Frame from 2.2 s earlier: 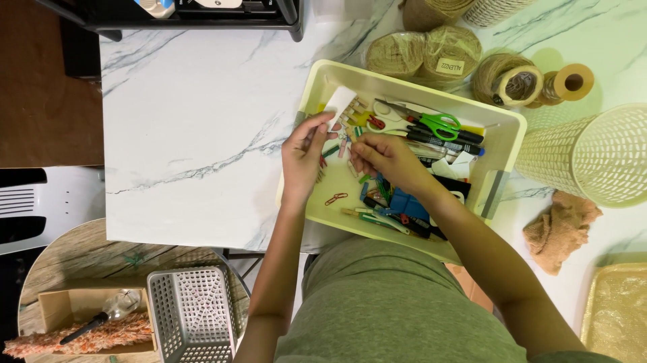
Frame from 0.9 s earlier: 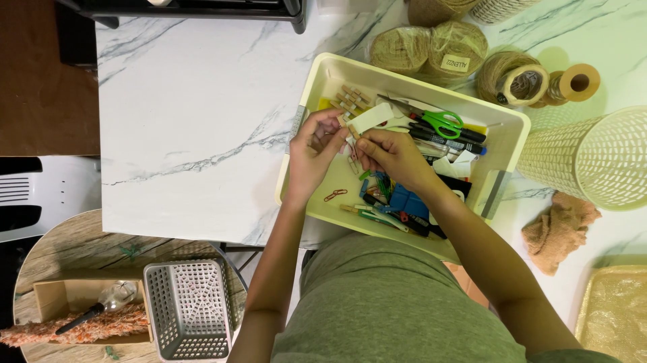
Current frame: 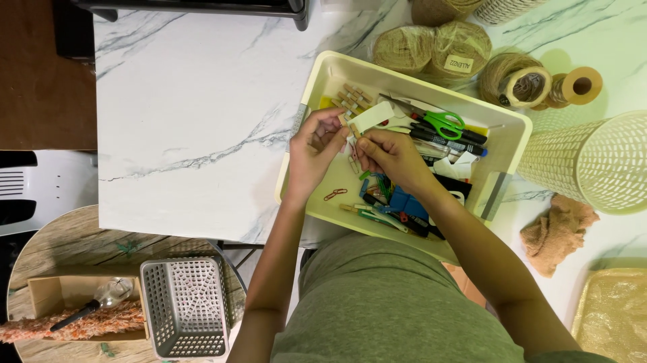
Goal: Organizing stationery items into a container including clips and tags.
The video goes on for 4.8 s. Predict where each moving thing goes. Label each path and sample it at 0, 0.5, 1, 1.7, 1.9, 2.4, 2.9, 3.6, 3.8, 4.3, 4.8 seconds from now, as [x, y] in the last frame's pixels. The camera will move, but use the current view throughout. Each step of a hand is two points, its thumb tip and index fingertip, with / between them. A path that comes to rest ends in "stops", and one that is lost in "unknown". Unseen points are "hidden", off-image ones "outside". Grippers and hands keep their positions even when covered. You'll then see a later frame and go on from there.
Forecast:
white paper strip: [371, 116] [370, 118] [339, 117] [342, 129] [336, 125] [335, 134] [334, 142] [337, 149] [343, 155] [347, 139] [361, 154]
small wooden clothespin: [356, 131] [354, 131] [309, 114] [324, 108] [316, 103] [335, 107] [350, 120] [347, 128] [349, 130] [338, 110] [363, 126]
small wooden clothespin: hidden hidden hidden hidden hidden [365, 130] [358, 141] [356, 142] [356, 145] [376, 127] [366, 140]
left hand: [346, 133]/[342, 110] [345, 132]/[343, 109] [320, 123]/[308, 97] [326, 120]/[314, 98] [320, 113]/[317, 93] [337, 126]/[347, 114] [359, 138]/[358, 124] [356, 147]/[357, 134] [357, 152]/[359, 138] [347, 135]/[351, 112] [359, 149]/[362, 118]
right hand: [361, 142]/[362, 160] [361, 142]/[356, 156] [339, 169]/[335, 166] [346, 172]/[344, 150] [350, 167]/[347, 153] [373, 139]/[372, 137] [360, 150]/[357, 149] [365, 150]/[356, 156] [365, 154]/[356, 161] [384, 135]/[380, 133] [384, 145]/[384, 148]

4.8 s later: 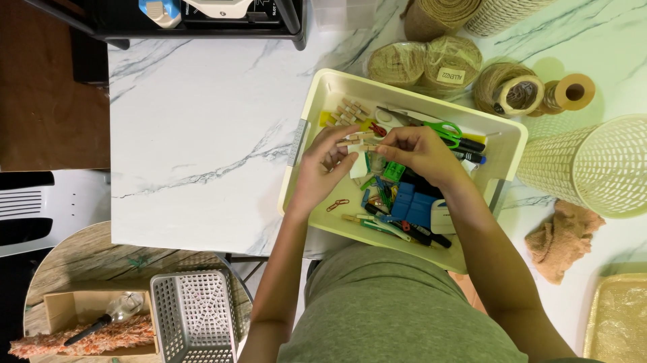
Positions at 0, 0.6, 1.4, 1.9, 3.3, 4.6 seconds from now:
white paper strip: [358, 162] [359, 165] [360, 166] [355, 168] [338, 137] hidden
small wooden clothespin: [359, 135] [366, 139] [368, 140] [361, 141] [314, 120] [333, 132]
small wooden clothespin: [363, 148] [366, 152] [366, 152] [354, 149] [324, 118] [342, 132]
small wooden clothespin: hidden hidden hidden hidden [336, 161] [352, 150]
left hand: [356, 157]/[357, 127] [353, 150]/[354, 129] [355, 151]/[356, 132] [357, 152]/[355, 135] [323, 135]/[333, 125] [352, 154]/[350, 145]
right hand: [381, 153]/[381, 155] [379, 156]/[378, 158] [377, 156]/[379, 160] [373, 157]/[372, 161] [346, 172]/[349, 164] [356, 167]/[353, 167]

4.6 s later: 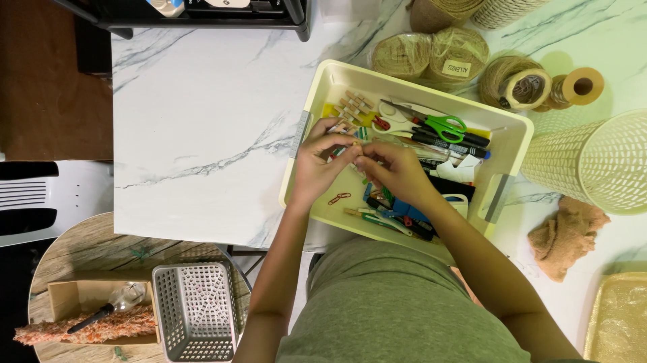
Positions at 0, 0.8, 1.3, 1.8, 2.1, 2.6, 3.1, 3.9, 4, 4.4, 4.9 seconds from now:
white paper strip: hidden [366, 146] [349, 127] [368, 127] [367, 125] [374, 128] stops
small wooden clothespin: [338, 127] [340, 126] [322, 114] [348, 126] [352, 129] [356, 129] stops
small wooden clothespin: [347, 127] [349, 125] [332, 117] [353, 132] [357, 135] [360, 136] stops
small wooden clothespin: [357, 146] [359, 154] [356, 147] [365, 142] stops
left hand: [357, 150]/[355, 140] [355, 152]/[358, 146] [337, 131]/[328, 130] [350, 142]/[346, 135] [352, 142]/[344, 125] [357, 148]/[349, 130] stops
right hand: [361, 163]/[357, 163] [368, 161]/[362, 180] [364, 158]/[364, 175] [371, 151]/[369, 171] [371, 149]/[365, 168] [374, 148]/[369, 163] [374, 147]/[368, 165] [376, 146]/[369, 162] [375, 146]/[368, 161] [375, 146]/[369, 164] [374, 149]/[371, 165]

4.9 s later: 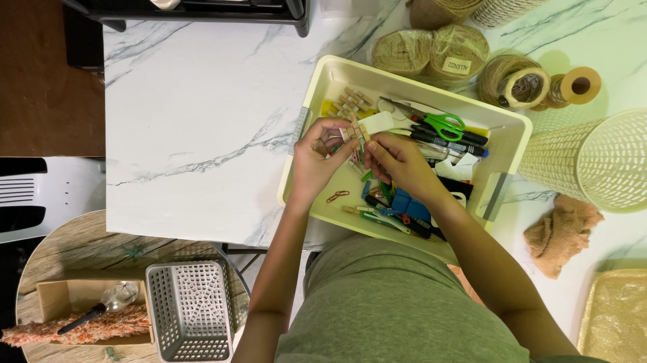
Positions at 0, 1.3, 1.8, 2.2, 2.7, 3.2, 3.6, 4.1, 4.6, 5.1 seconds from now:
white paper strip: [373, 124] [371, 131] [381, 154] [380, 156] [380, 157] [380, 157] [379, 160] [366, 139] [336, 124] [332, 118]
small wooden clothespin: [355, 125] [356, 128] [365, 137] [365, 138] [366, 138] [364, 136] [364, 137] [339, 133] [301, 129] [300, 126]
small wooden clothespin: [359, 132] [359, 138] [369, 148] [369, 149] [370, 150] [368, 150] [367, 151] [351, 140] [314, 124] [311, 119]
small wooden clothespin: [365, 133] [364, 142] [368, 157] [367, 159] [369, 160] [367, 159] [367, 160] [356, 148] [327, 137] [326, 131]
left hand: [355, 142]/[348, 125] [354, 142]/[346, 119] [364, 153]/[366, 127] [364, 153]/[366, 127] [364, 153]/[367, 129] [363, 149]/[366, 126] [362, 151]/[366, 130] [351, 143]/[351, 126] [318, 134]/[312, 119] [315, 129]/[309, 115]
right hand: [371, 144]/[368, 161] [397, 124]/[390, 123] [384, 136]/[381, 139] [384, 136]/[381, 141] [384, 138]/[381, 141] [384, 137]/[376, 139] [382, 139]/[377, 143] [389, 125]/[375, 126] [321, 184]/[313, 174] [324, 178]/[323, 163]

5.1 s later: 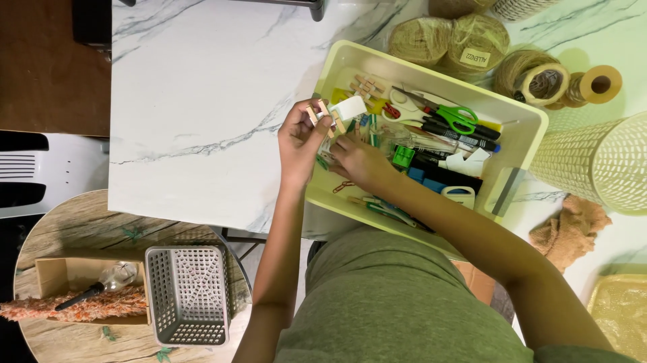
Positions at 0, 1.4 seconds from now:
white paper strip: [346, 110] [375, 121]
small wooden clothespin: [312, 116] [339, 125]
small wooden clothespin: [325, 110] [352, 124]
small wooden clothespin: [328, 156] [370, 143]
left hand: [328, 120]/[323, 105] [368, 142]/[367, 133]
right hand: [334, 171]/[334, 155] [373, 155]/[368, 154]

